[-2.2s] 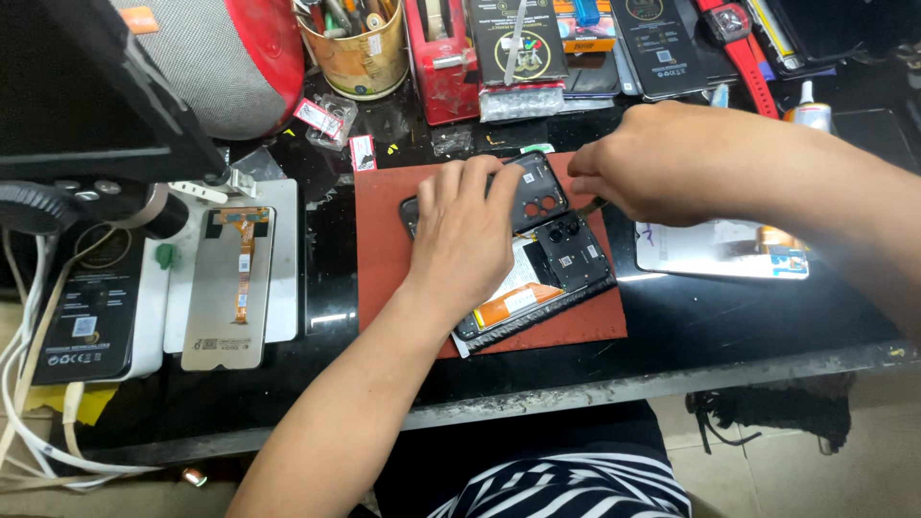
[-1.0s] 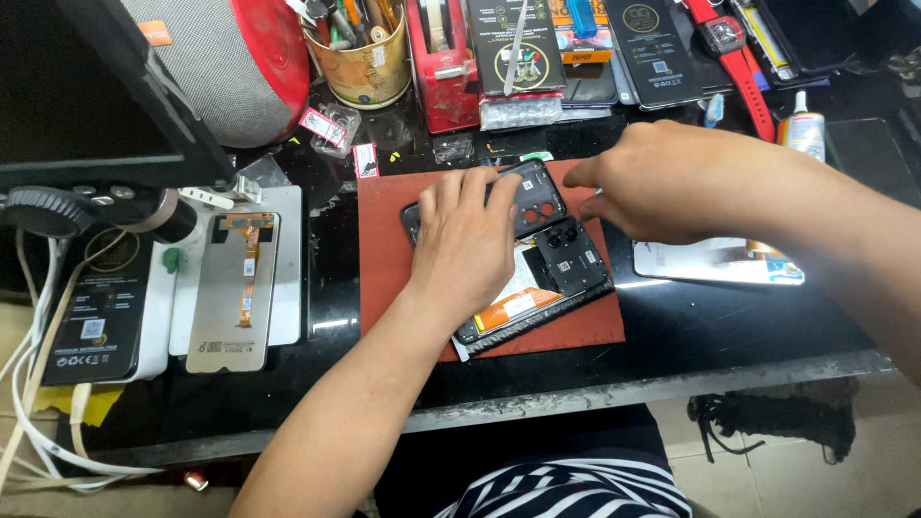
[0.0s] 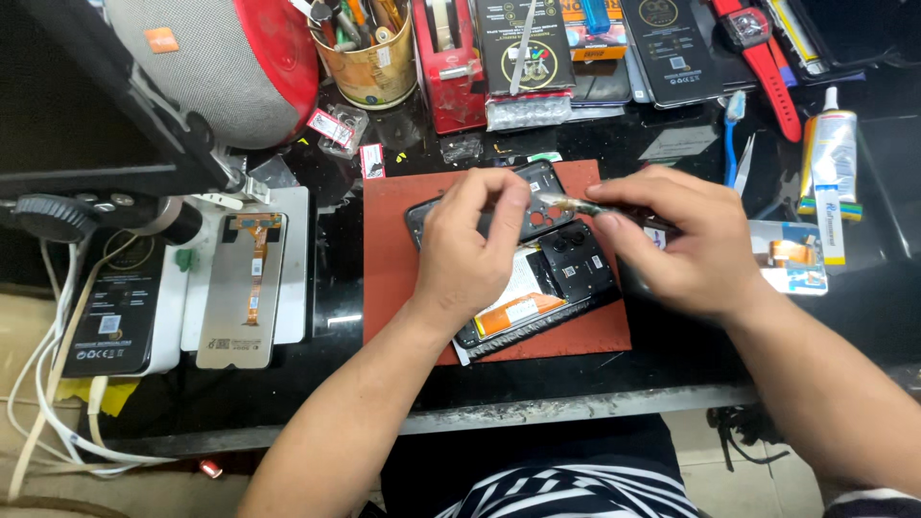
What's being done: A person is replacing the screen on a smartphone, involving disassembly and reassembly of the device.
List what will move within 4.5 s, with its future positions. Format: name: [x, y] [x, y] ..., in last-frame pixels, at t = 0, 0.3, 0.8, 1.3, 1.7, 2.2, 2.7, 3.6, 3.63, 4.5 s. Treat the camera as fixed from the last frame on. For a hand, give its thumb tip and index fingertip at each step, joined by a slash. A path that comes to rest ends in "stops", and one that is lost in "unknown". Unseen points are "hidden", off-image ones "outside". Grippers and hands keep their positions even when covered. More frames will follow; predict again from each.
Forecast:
craft knife: [604, 211] [600, 214] [589, 214] [615, 210] [608, 211] hidden hidden hidden hidden [595, 190]
left hand: [516, 191]/[522, 196] [511, 186]/[521, 194] [516, 189]/[522, 199] [488, 191]/[504, 165] [493, 207]/[514, 177] [493, 210]/[516, 178] [492, 213]/[515, 179] [502, 221]/[518, 179] [503, 221]/[519, 180] [544, 205]/[541, 188]
right hand: [603, 217]/[594, 195] [594, 220]/[587, 198] [586, 220]/[579, 209] [616, 223]/[590, 182] [604, 218]/[574, 183] [570, 219]/[572, 195] [572, 203]/[550, 190] [565, 229]/[559, 205] [571, 221]/[564, 209] [604, 175]/[591, 190]

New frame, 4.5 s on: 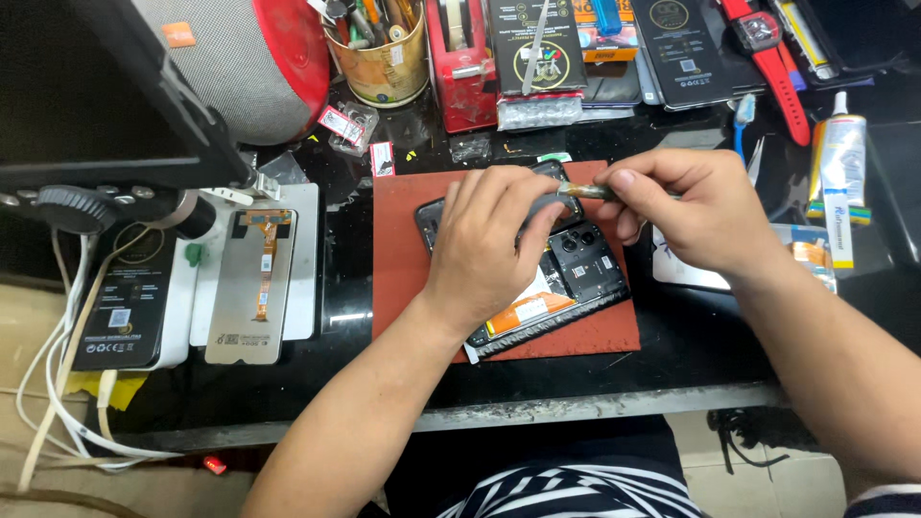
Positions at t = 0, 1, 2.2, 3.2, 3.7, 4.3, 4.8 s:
craft knife: [607, 191] [630, 210] [635, 207] [645, 257] [632, 258] [627, 260] [625, 230]
left hand: [557, 206]/[555, 189] [547, 196]/[542, 200] [533, 196]/[536, 175] [563, 239]/[571, 200] [558, 238]/[565, 200] stops
right hand: [617, 177]/[603, 191] [626, 213]/[617, 194] [640, 214]/[633, 190] [666, 263]/[622, 256] [646, 253]/[634, 250] [626, 258]/[635, 253] [632, 267]/[639, 259]

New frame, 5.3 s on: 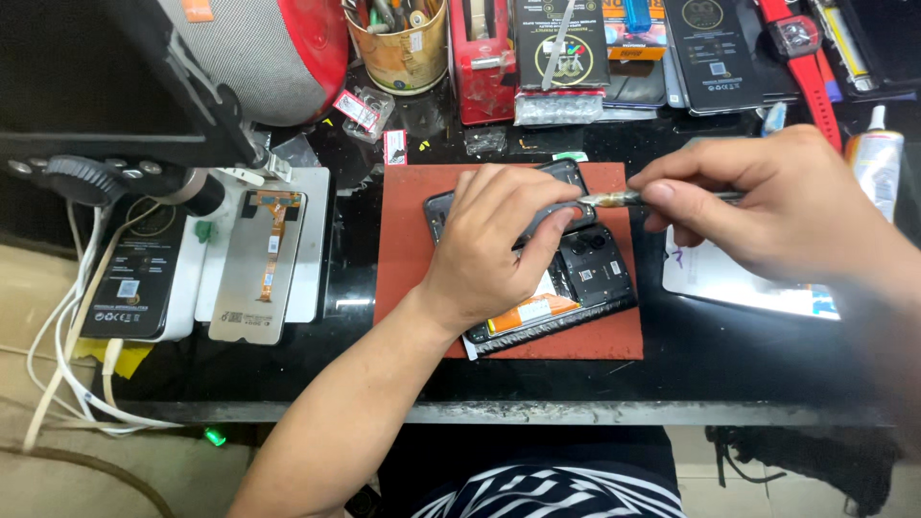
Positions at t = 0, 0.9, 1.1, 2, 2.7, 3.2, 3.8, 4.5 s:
black phone back cover: [508, 203] [508, 203] [508, 203] [532, 207] [526, 204] [527, 204] [518, 204] [519, 203]
craft knife: [640, 197] [640, 185] [629, 200] [653, 208] [645, 289] hidden hidden hidden
left hand: [566, 211]/[574, 198] [531, 185]/[539, 184] [531, 183]/[543, 182] [513, 187]/[528, 146] [544, 211]/[556, 180] stops
right hand: [655, 194]/[637, 197] [640, 193]/[631, 169] [622, 209]/[611, 180] [646, 222]/[633, 197] [665, 296]/[649, 301] [636, 296]/[634, 278] [673, 285]/[631, 287] [649, 297]/[640, 290]

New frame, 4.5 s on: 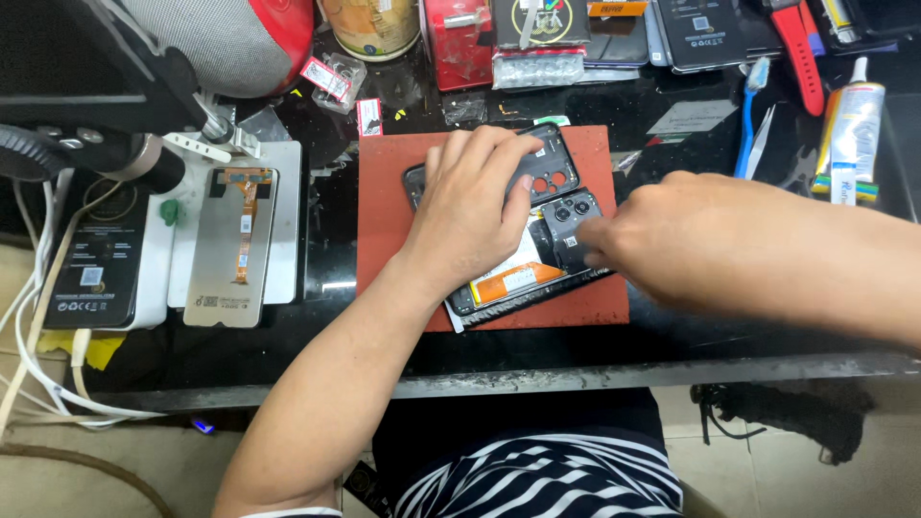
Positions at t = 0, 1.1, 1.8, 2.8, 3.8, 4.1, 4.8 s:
black phone back cover: [497, 170] [482, 172] [482, 172] [515, 168] stops
craft knife: hidden [607, 166] [600, 153] [656, 234] hidden hidden hidden
left hand: [522, 185]/[538, 147] [543, 175]/[544, 164] [492, 137]/[511, 147] [503, 154]/[511, 126] [499, 161]/[497, 135] [506, 165]/[496, 134] [508, 166]/[498, 138]
right hand: [631, 262]/[622, 255] [613, 133]/[583, 165] [587, 155]/[578, 135] [658, 240]/[642, 215] [671, 247]/[621, 237] [687, 238]/[610, 232] [678, 248]/[660, 253]

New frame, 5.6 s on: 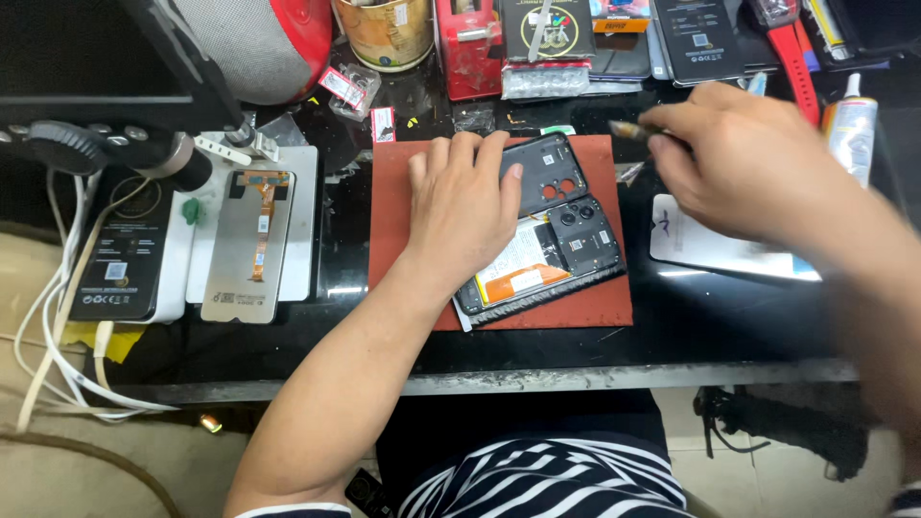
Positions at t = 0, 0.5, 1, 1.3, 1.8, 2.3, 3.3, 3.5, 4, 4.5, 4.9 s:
black phone back cover: [518, 176] [524, 178] [550, 236] [546, 239] [547, 249] [536, 240] [526, 169] [538, 166] [568, 158] [561, 180] [562, 180]
opened smartphone body: [537, 258] [537, 258] [537, 258] [537, 258] [531, 258] [517, 242] [534, 155] [553, 130] [536, 154] [525, 177] [526, 178]
craft knife: [643, 132] [648, 146] [643, 152] [637, 152] [634, 155] [624, 157] stops
left hand: [515, 171]/[503, 140] [505, 186]/[522, 144] [535, 284]/[538, 249] [547, 319]/[548, 215] [531, 306]/[548, 197] [531, 306]/[522, 203] [572, 193]/[548, 124] [547, 174]/[546, 136] [594, 170]/[523, 122] [588, 230]/[558, 147] [578, 242]/[550, 156]
right hand: [660, 148]/[646, 122] [661, 160]/[657, 116] [656, 171]/[651, 123] [653, 172]/[647, 126] [644, 175]/[643, 125] [645, 165]/[655, 112] [604, 217]/[574, 217] [627, 197]/[608, 186] [579, 231]/[602, 190] [580, 285]/[583, 207] [578, 288]/[590, 194]

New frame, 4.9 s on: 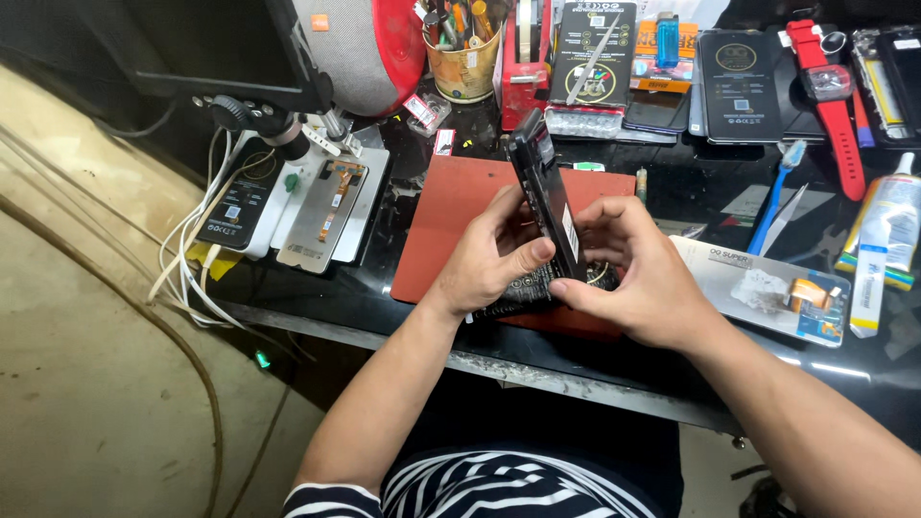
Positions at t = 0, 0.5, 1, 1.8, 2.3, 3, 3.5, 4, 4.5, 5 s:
black phone back cover: [554, 200] [551, 200] [444, 236] [434, 257] [406, 282] [400, 282] [397, 277] [410, 248] [408, 238] [398, 231]
opened smartphone body: [543, 203] [537, 206] [433, 251] [423, 272] [402, 295] [393, 293] [394, 282] [406, 256] [403, 246] [395, 238]
left hand: [554, 250]/[550, 181] [548, 248]/[539, 177] [457, 289]/[375, 176] [443, 302]/[415, 246] [403, 325]/[384, 267] [396, 315]/[378, 263] [405, 301]/[377, 245] [433, 281]/[363, 225] [437, 274]/[370, 221] [436, 256]/[376, 217]
right hand: [554, 293]/[580, 217] [556, 291]/[585, 214] [477, 322]/[486, 234] [464, 333]/[452, 249] [452, 347]/[433, 281] [445, 348]/[419, 281] [447, 340]/[414, 282] [473, 295]/[452, 259] [479, 285]/[454, 251] [478, 277]/[454, 250]

